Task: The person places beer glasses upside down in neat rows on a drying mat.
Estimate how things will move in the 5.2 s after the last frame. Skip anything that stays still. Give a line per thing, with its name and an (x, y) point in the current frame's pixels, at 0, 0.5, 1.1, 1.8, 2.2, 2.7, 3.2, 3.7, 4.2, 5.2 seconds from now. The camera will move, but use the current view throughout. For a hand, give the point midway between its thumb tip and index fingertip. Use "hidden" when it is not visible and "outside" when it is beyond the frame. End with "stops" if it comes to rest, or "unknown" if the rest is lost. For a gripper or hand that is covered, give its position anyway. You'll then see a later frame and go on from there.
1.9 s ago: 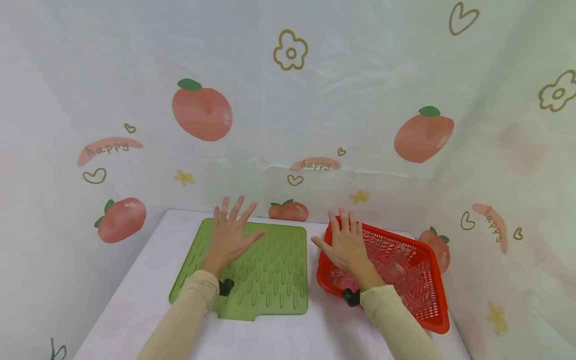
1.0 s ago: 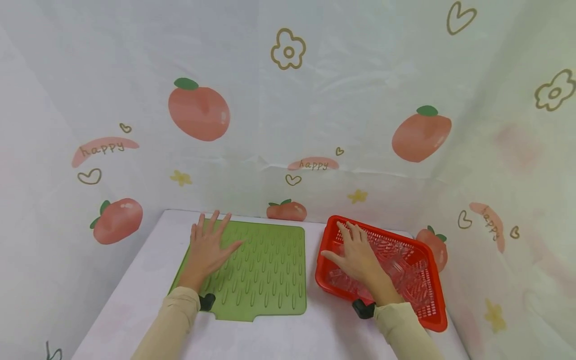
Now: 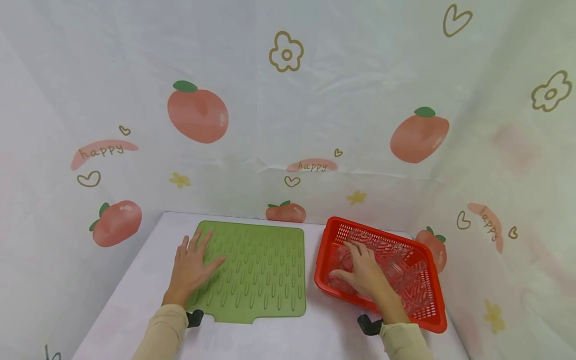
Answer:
clear beer glass: (344, 279) (344, 279) (344, 279) (343, 275) (344, 273) (345, 269) (343, 261) (341, 255) (333, 246) (308, 245)
left hand: (213, 245) (206, 253) (204, 262) (205, 267) stops
right hand: (337, 260) (340, 264) (342, 267) (341, 268) (341, 267) (343, 261) (345, 253) (344, 247) (338, 240) (316, 238)

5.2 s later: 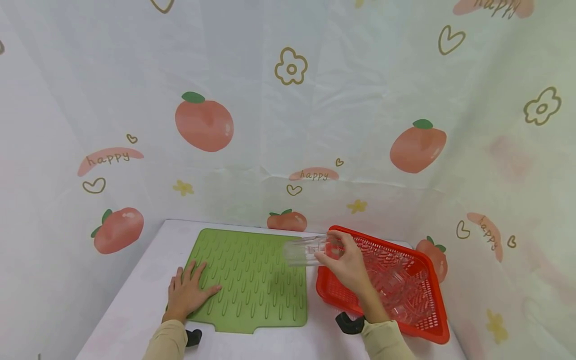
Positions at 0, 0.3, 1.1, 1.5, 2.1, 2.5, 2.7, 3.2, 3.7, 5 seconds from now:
clear beer glass: (311, 251) (304, 250) (285, 251) (277, 253) (268, 253) (264, 253) (261, 252) (252, 251) (246, 250) (240, 254)
left hand: (208, 277) (208, 276) (208, 277) (207, 277) (208, 277) (207, 277) (208, 277) (208, 276) (207, 277) (210, 239)
right hand: (319, 245) (312, 243) (296, 246) (288, 247) (280, 248) (276, 248) (273, 248) (263, 245) (258, 244) (254, 247)

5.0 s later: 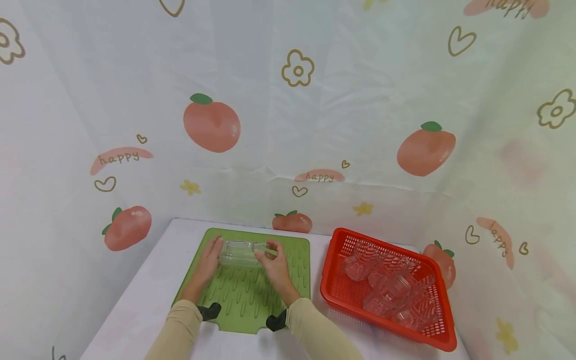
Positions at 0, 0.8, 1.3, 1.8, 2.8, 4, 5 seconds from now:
clear beer glass: (245, 254) (244, 256) (242, 254) (238, 251) (232, 244) (229, 234) (230, 234)
left hand: (215, 238) (220, 236) (219, 234) (216, 232) (224, 228) (226, 221) (227, 221)
right hand: (259, 248) (254, 249) (251, 252) (258, 252) (266, 256) (286, 256) (309, 252)

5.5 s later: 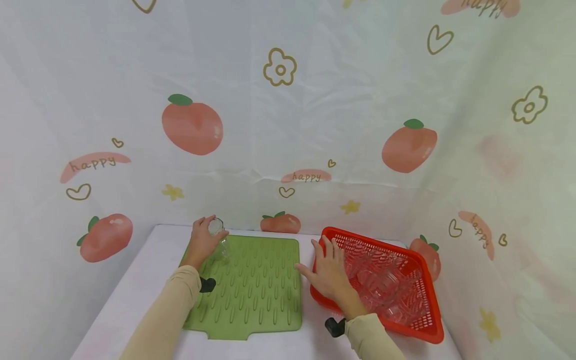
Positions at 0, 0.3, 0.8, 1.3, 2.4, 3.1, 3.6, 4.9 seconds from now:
left hand: (215, 224) (214, 223) (209, 226) (204, 241) (200, 265) (203, 271) stops

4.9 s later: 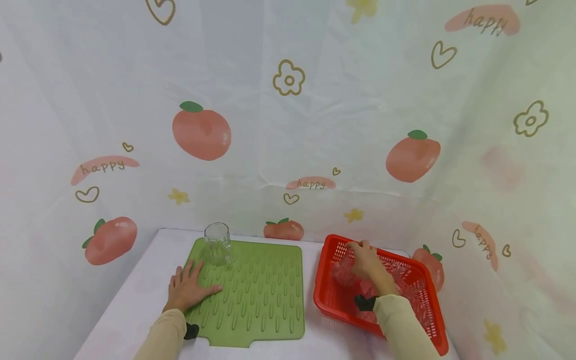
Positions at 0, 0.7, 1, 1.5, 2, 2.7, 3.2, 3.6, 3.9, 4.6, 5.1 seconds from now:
clear beer glass: (350, 267) (347, 258) (343, 254) (337, 249) (328, 247) (312, 248) (301, 247) (293, 247) (285, 249) (271, 256) (267, 259)
right hand: (348, 260) (346, 253) (345, 250) (338, 246) (329, 244) (317, 245) (309, 245) (300, 245) (294, 247) (281, 253) (278, 256)

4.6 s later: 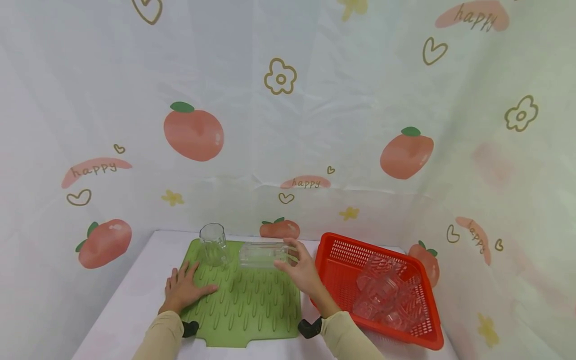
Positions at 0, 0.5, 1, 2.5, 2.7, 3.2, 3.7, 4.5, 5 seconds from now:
clear beer glass: (266, 256) (262, 259) (262, 260) (254, 257) stops
left hand: (202, 277) (198, 270) (193, 250) (230, 243) (231, 243) (232, 242) (234, 240) (238, 239) (249, 244)
right hand: (276, 253) (273, 255) (271, 256) (266, 256) (266, 256) (265, 258) (266, 261) (276, 258) (282, 257)

